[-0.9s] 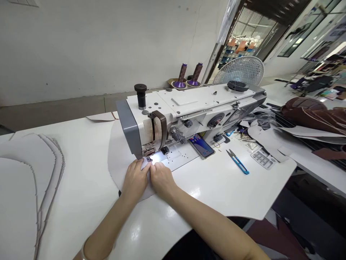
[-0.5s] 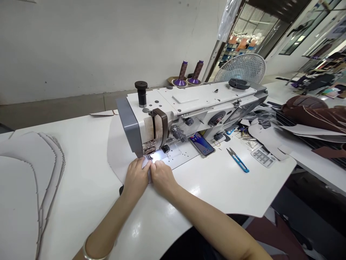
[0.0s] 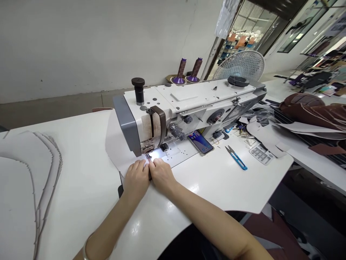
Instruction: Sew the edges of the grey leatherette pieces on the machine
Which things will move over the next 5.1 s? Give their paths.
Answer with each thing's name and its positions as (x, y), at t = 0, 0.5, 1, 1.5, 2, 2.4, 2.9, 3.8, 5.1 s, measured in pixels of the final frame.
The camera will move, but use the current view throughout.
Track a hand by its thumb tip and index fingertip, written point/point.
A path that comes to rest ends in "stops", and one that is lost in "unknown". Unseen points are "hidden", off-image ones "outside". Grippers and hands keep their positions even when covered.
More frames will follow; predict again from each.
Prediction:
grey leatherette piece: (117, 146) (117, 144) (118, 139) (117, 145) (115, 145) (116, 133) (121, 132) (119, 131) hidden
grey leatherette piece: (15, 201) (15, 201) (15, 201) (15, 201) (15, 201) (15, 201) (15, 201) hidden (106, 181)
left hand: (145, 168)/(149, 167) (141, 167)/(145, 160) (138, 166)/(144, 158) (137, 164)/(143, 159) (137, 163)/(141, 157) (130, 154)/(130, 146) (130, 151)/(131, 149) unknown
right hand: (153, 168)/(151, 170) (152, 167)/(150, 166) (151, 166)/(150, 167) (150, 168)/(150, 167) (151, 167)/(150, 166) (147, 175)/(147, 178) (148, 176)/(147, 179) (139, 183)/(137, 185) (156, 170)/(154, 169)

